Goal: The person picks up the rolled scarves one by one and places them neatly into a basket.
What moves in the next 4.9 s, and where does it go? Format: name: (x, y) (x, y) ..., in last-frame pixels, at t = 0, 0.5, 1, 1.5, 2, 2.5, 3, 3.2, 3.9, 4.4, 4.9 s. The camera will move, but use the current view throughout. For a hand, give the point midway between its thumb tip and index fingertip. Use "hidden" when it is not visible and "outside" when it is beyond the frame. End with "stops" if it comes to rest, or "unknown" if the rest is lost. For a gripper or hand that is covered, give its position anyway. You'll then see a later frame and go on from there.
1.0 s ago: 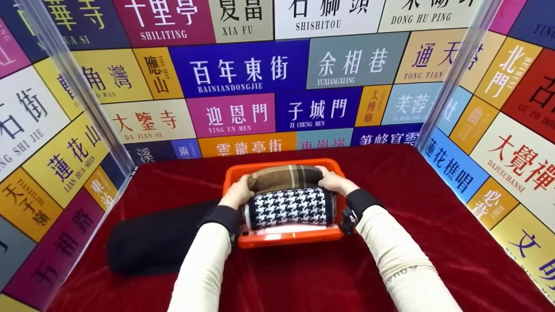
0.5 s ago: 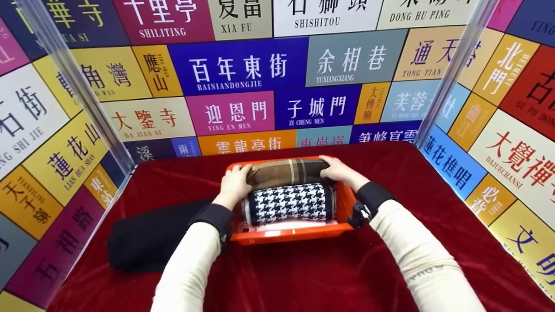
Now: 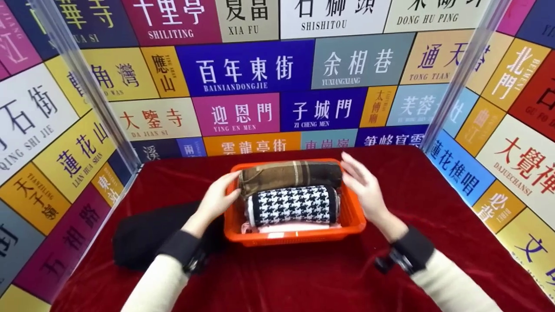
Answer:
black rolled scarf: (166, 235) (166, 235) (166, 235) (174, 234) (174, 235) (168, 234) (163, 211) (177, 204) (279, 268) (316, 288) (318, 281)
left hand: (245, 176) (185, 201) (180, 218) (184, 227) (184, 226) (175, 227) (163, 208) (173, 205) (265, 266) (311, 275) (321, 265)
right hand: (347, 162) (347, 247) (352, 251) (354, 248) (353, 250) (356, 247) (357, 246) (358, 247) (362, 245) (364, 238) (342, 259)

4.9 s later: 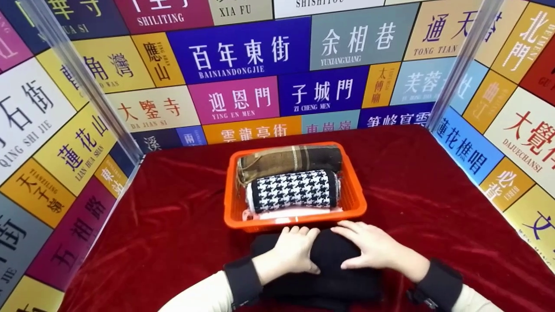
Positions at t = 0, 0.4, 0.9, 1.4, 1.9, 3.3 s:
black rolled scarf: (317, 265) (316, 269) (312, 268) (312, 267) (307, 247) (296, 190)
left hand: (322, 249) (295, 255) (282, 257) (280, 255) (265, 229) (267, 187)
right hand: (343, 242) (347, 254) (350, 250) (348, 249) (352, 223) (335, 174)

